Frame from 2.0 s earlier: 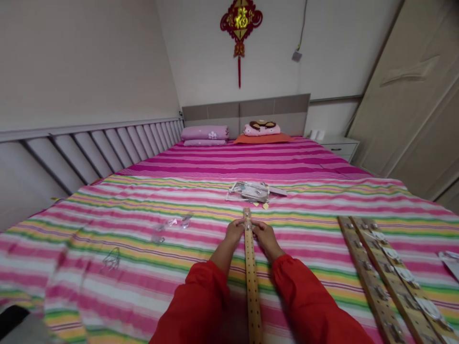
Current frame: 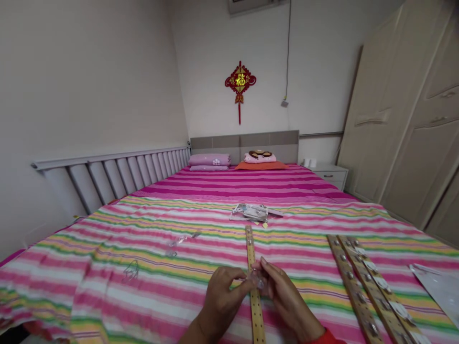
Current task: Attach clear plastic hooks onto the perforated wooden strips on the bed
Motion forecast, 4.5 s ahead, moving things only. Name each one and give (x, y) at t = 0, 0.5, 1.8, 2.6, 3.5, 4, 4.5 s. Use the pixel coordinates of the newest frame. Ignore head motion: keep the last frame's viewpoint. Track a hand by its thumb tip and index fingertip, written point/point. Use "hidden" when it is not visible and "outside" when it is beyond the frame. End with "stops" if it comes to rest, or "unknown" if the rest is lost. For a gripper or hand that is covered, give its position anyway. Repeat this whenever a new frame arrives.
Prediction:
clear plastic hook: (257, 280) (261, 292) (254, 263) (251, 254) stops
left hand: (245, 281)/(255, 279) (246, 286)/(255, 285) (251, 257)/(248, 260) (248, 250)/(247, 252) (250, 251)/(249, 249) (254, 258)/(253, 249) unknown
right hand: (261, 258)/(254, 263) (267, 268)/(266, 286) (256, 255)/(258, 260) (254, 247)/(258, 252) (253, 248)/(255, 248) (254, 256)/(253, 249) (257, 253)/(257, 251)

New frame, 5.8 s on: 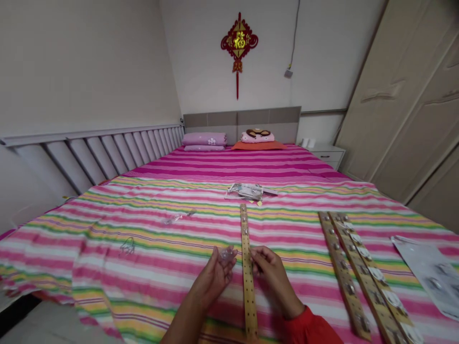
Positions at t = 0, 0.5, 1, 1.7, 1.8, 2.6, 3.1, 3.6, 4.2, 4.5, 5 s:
clear plastic hook: (227, 255) (244, 286) (247, 276) (251, 276) (251, 277) (249, 278) (247, 250) (246, 245) stops
left hand: (218, 245)/(231, 247) (239, 259)/(256, 280) (241, 254)/(253, 275) (255, 288)/(249, 266) (254, 287)/(251, 269) (250, 272)/(255, 281) (244, 247)/(242, 249) (242, 242)/(242, 242) (243, 241)/(239, 241) (243, 241)/(239, 242) (244, 244)/(241, 245)
right hand: (251, 250)/(250, 254) (248, 273)/(244, 276) (245, 282)/(244, 275) (256, 271)/(256, 272) (256, 272)/(256, 272) (253, 272)/(251, 274) (249, 247)/(251, 251) (250, 241)/(253, 246) (249, 239)/(253, 246) (248, 241)/(251, 245) (250, 251)/(249, 241)

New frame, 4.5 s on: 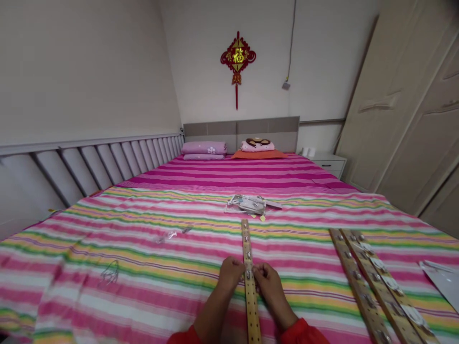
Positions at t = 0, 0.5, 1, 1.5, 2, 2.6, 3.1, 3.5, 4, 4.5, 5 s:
clear plastic hook: (187, 229) (187, 229) (187, 230) (186, 230) (193, 243) (210, 272) (224, 289) (240, 315) outside (253, 304) (253, 300)
left hand: (245, 265)/(240, 266) (246, 270)/(243, 271) (190, 235)/(191, 236) (184, 231)/(185, 234) (191, 245)/(190, 253) (211, 272)/(210, 277) (222, 296)/(221, 302) (240, 324)/(239, 330) (250, 342)/(245, 341) (248, 297)/(246, 300) (246, 291)/(246, 293)
right hand: (252, 266)/(255, 271) (253, 280)/(252, 266) (255, 272)/(255, 265) (256, 270)/(254, 266) (255, 271)/(255, 267) (235, 279)/(238, 274) (241, 299)/(242, 291) (247, 314)/(247, 320) (262, 341)/outside (256, 294)/(261, 299) (255, 286)/(261, 294)

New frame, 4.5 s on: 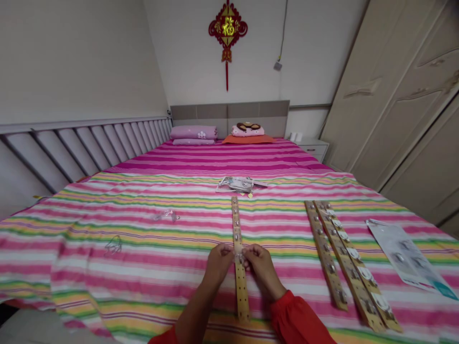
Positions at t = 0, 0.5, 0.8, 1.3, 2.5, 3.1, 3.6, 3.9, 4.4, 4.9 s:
clear plastic hook: (174, 217) (174, 217) (174, 217) (174, 217) (177, 224) (226, 265) (242, 286) (241, 279) stops
left hand: (235, 252)/(234, 254) (234, 249)/(234, 251) (234, 250)/(233, 249) (237, 261)/(239, 251) (174, 221)/(173, 229) (225, 266)/(222, 275) (236, 278)/(235, 287) (237, 270)/(235, 274) (235, 268)/(234, 272) (237, 267)/(232, 271)
right hand: (241, 249)/(245, 253) (241, 245)/(246, 251) (241, 245)/(246, 251) (241, 244)/(246, 253) (245, 245)/(247, 254) (248, 256)/(249, 262) (246, 274)/(247, 281) (245, 269)/(247, 278) (243, 265)/(248, 275) (244, 262)/(249, 272)

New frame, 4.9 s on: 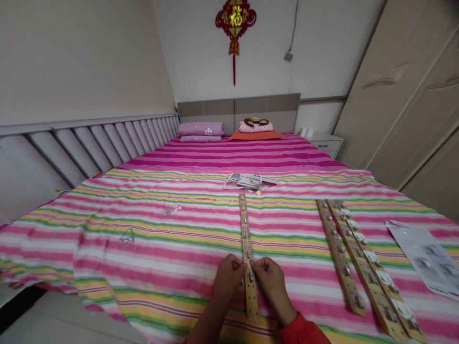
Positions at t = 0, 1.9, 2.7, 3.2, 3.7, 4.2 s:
clear plastic hook: (169, 212) (188, 237) (245, 304) (251, 316) (254, 316) (252, 303)
left hand: (245, 263)/(241, 267) (181, 240)/(185, 225) (240, 293)/(251, 305) (250, 303)/(254, 317) (252, 306)/(248, 312) (253, 297)/(245, 302)

